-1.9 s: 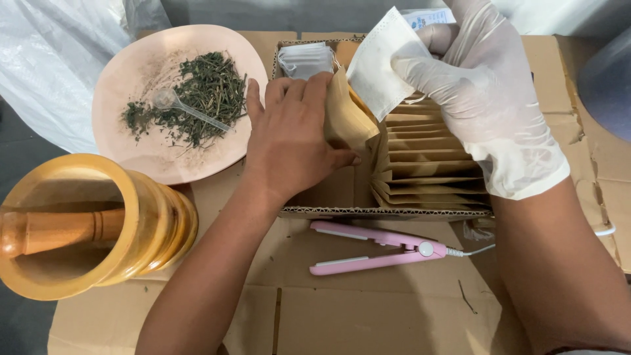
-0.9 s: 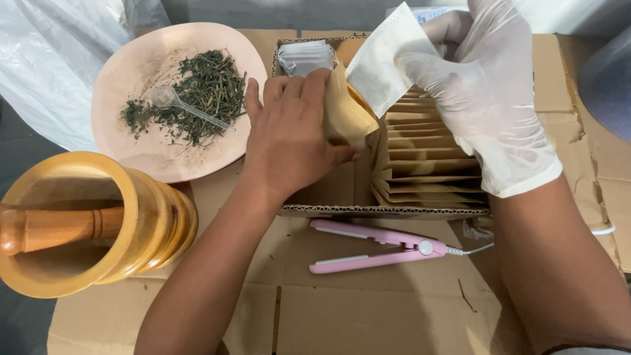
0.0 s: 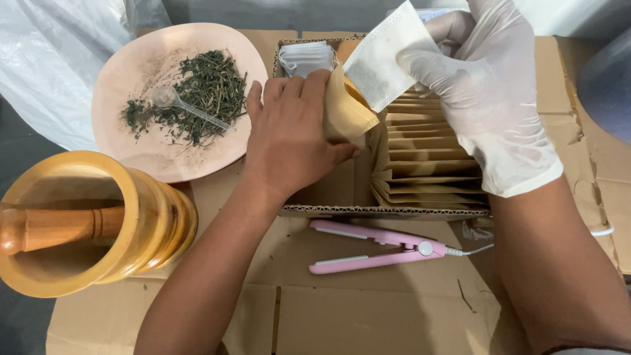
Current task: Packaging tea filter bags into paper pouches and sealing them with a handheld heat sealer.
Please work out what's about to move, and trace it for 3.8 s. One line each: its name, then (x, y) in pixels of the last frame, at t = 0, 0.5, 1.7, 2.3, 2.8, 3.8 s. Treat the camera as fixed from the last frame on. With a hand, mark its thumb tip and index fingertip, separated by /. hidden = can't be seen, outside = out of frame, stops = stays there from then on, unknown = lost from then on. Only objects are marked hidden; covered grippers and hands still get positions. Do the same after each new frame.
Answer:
white tea filter bag: (386, 56) (387, 60) (376, 62) (372, 56) (368, 65) (361, 74)
left hand: (358, 153)/(325, 82) (359, 156)/(322, 87) (360, 154)/(322, 75) (363, 146)/(321, 64) (362, 153)/(321, 70) (363, 150)/(320, 76)
right hand: (409, 60)/(426, 15) (411, 65)/(424, 13) (377, 72)/outside (417, 24)/(426, 32) (401, 48)/outside (379, 73)/outside

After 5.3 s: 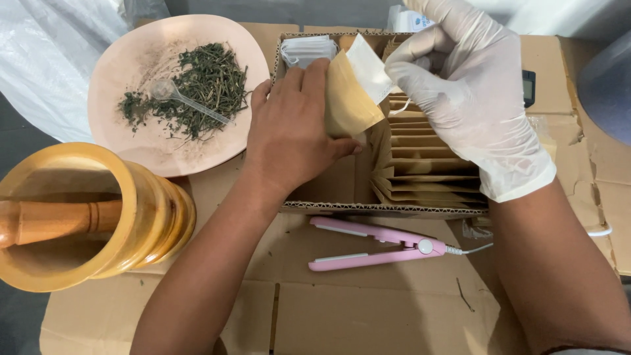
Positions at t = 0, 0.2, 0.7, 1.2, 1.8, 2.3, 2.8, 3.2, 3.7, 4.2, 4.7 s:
white tea filter bag: (369, 68) (369, 66) (372, 67) (378, 63) (393, 67) (402, 68) (396, 61) hidden hidden hidden hidden
brown paper pouch: (349, 99) (349, 98) (351, 98) (354, 96) (356, 91) (361, 88) stops
left hand: (361, 151)/(325, 68) (360, 149)/(326, 71) (363, 149)/(328, 64) (364, 152)/(329, 60) (362, 145)/(341, 52) stops
right hand: (405, 75)/outside (388, 72)/outside (378, 85)/(390, 6) (393, 80)/(391, 0) (379, 110)/(390, 6) (380, 111)/outside (381, 88)/outside (387, 98)/outside (378, 101)/outside (380, 92)/outside (380, 89)/(398, 11)

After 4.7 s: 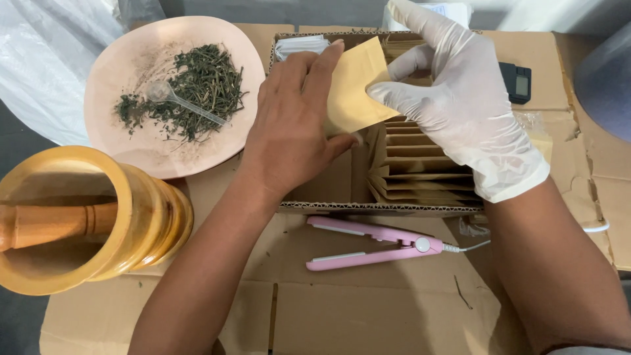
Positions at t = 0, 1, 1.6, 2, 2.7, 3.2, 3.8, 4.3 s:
brown paper pouch: (356, 87) (351, 114) (341, 97) (342, 98) (334, 93) (341, 99) (346, 101) (348, 101)
left hand: (357, 140)/(336, 48) (356, 156)/(353, 67) (356, 132)/(327, 42) (356, 136)/(331, 44) (351, 130)/(321, 42) (353, 135)/(331, 43) (350, 128)/(345, 57) (350, 127)/(345, 56)
right hand: (374, 89)/(390, 10) (364, 110)/(373, 11) (392, 88)/(382, 20) (373, 86)/(372, 36) (393, 115)/outside (393, 104)/outside (364, 123)/(363, 6) (353, 125)/(358, 13)

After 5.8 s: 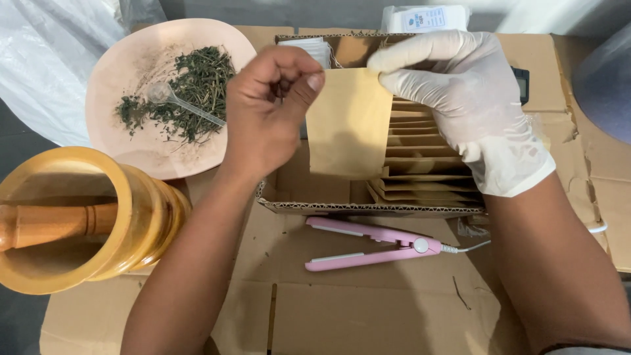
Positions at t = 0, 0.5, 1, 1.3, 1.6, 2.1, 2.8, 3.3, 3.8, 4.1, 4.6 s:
brown paper pouch: (348, 121) (344, 101) (344, 114) (345, 114) (345, 110) (344, 114) (347, 118) (350, 118) (350, 117) (352, 116) (344, 115)
pink handheld heat sealer: (382, 244) (382, 244) (382, 244) (382, 244) (382, 244) (382, 244) (382, 244) (375, 244) (387, 273) (461, 278) (396, 86)
left hand: (320, 76)/(317, 70) (328, 89)/(320, 58) (331, 91)/(332, 76) (326, 87)/(328, 78) (331, 92)/(326, 72) (327, 86)/(324, 89) (329, 100)/(316, 39) (333, 101)/(312, 43) (328, 101)/(316, 44) (332, 98)/(316, 43) (332, 92)/(310, 36)
right hand: (378, 73)/(377, 58) (369, 74)/(372, 58) (365, 94)/(361, 79) (362, 87)/(367, 69) (359, 92)/(367, 78) (366, 90)/(367, 92) (376, 90)/(364, 71) (381, 304)/(369, 250) (381, 295)/(392, 282) (433, 295)/(417, 270) (415, 113)/(385, 55)

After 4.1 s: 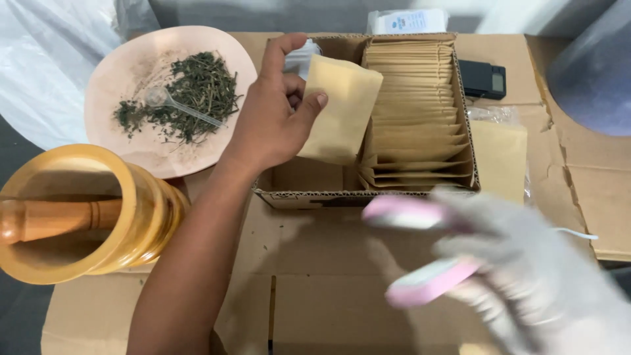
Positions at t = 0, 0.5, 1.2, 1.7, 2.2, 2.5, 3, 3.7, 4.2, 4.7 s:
brown paper pouch: (339, 109) (332, 109) (328, 110) (334, 112) (331, 116) (333, 115) (332, 110) (331, 112) (324, 119) (323, 122)
pink handheld heat sealer: (444, 251) (378, 80) (366, 82) (361, 81) (359, 83) (360, 82) (368, 78) (365, 85) (356, 93) (354, 93)
left hand: (320, 93)/(304, 43) (320, 87)/(297, 36) (315, 97)/(310, 49) (319, 100)/(313, 52) (319, 104)/(316, 47) (315, 106)/(317, 48) (315, 100)/(306, 46) (315, 103)/(309, 54) (329, 100)/(323, 83) (331, 103)/(325, 83)
right hand: (419, 267)/(404, 246) (397, 104)/(367, 51) (364, 101)/(359, 58) (362, 102)/(358, 53) (357, 106)/(356, 55) (357, 106)/(358, 50) (365, 97)/(369, 46) (364, 97)/(359, 61) (354, 109)/(363, 37) (355, 110)/(353, 66)

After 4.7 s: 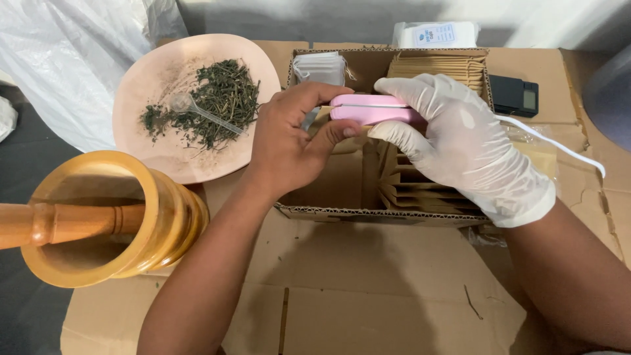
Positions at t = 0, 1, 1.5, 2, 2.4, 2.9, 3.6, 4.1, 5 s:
brown paper pouch: (350, 139) (365, 127) (357, 131) (356, 143) stops
pink handheld heat sealer: (383, 109) (397, 105) (395, 107) (395, 111) stops
left hand: (360, 121)/(354, 100) (372, 126)/(360, 79) (372, 138)/(352, 121) (374, 148)/(372, 144) (372, 147)/(374, 143) (371, 145)/(374, 143) (378, 148)/(375, 142) (374, 146)/(375, 141) (372, 146)/(373, 143)
right hand: (383, 129)/(384, 84) (389, 118)/(424, 113) (386, 117)/(426, 116) (389, 126)/(418, 114) (389, 126)/(417, 111) (388, 124)/(423, 118) stops

